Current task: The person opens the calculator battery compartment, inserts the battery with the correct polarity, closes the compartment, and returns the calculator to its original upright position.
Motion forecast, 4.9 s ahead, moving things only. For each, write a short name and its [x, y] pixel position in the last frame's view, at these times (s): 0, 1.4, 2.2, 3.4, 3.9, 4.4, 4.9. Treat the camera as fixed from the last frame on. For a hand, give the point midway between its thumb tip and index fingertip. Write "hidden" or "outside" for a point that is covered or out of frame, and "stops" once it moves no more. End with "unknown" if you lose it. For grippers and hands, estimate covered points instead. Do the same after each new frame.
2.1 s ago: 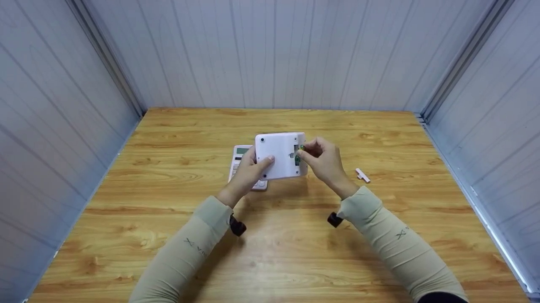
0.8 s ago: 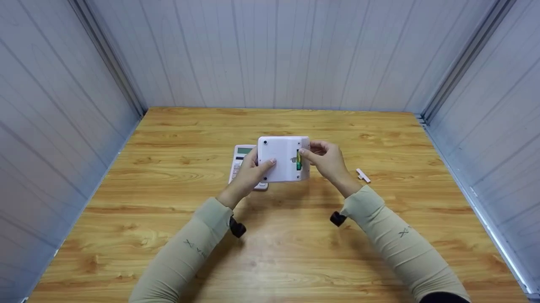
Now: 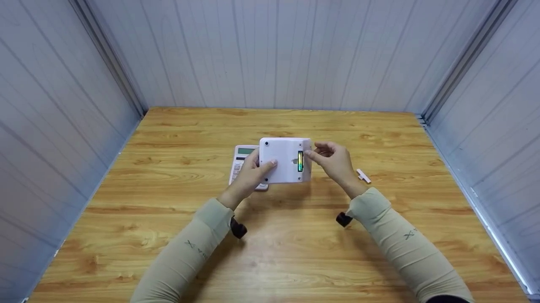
small pink battery cover: [364, 176] [364, 176] [362, 174] [345, 160] [328, 157] [312, 158] [307, 159]
right hand: [307, 147] [357, 162] [357, 174] [339, 160] [322, 158] [308, 157] [302, 157]

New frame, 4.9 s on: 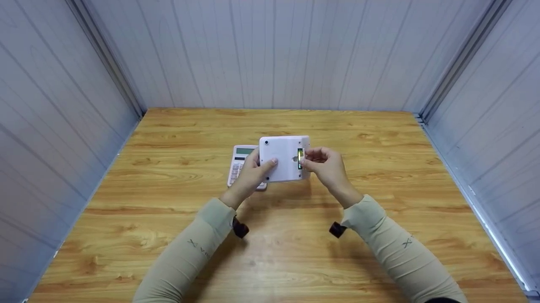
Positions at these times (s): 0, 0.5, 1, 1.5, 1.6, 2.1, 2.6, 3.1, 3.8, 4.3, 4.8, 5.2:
pink calculator: [284, 158] [285, 159] [287, 160] [286, 159] [286, 159] [287, 160] [286, 155] [288, 155] [291, 160] [293, 162] [296, 163] [297, 163]
left hand: [273, 152] [274, 151] [275, 152] [274, 152] [274, 152] [274, 153] [277, 154] [280, 160] [285, 169] [287, 170] [290, 172] [281, 157]
right hand: [299, 157] [300, 157] [300, 158] [303, 152] [303, 152] [304, 154] [306, 152] [307, 152] [302, 159] [303, 161] [310, 160] [313, 158]

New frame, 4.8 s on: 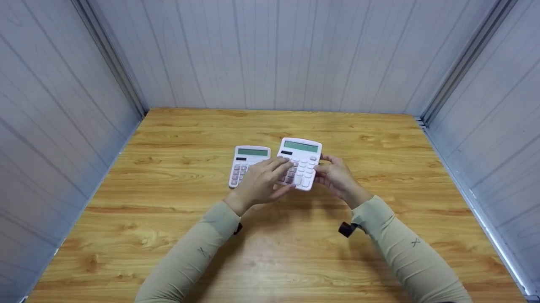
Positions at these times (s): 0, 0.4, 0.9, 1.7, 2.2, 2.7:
pink calculator: [297, 164] [298, 164] [300, 164] [302, 161] [306, 164] [307, 168]
left hand: [291, 173] [282, 158] [281, 157] [282, 161] [287, 162] [293, 170]
right hand: [312, 161] [314, 160] [316, 159] [317, 155] [321, 159] [323, 164]

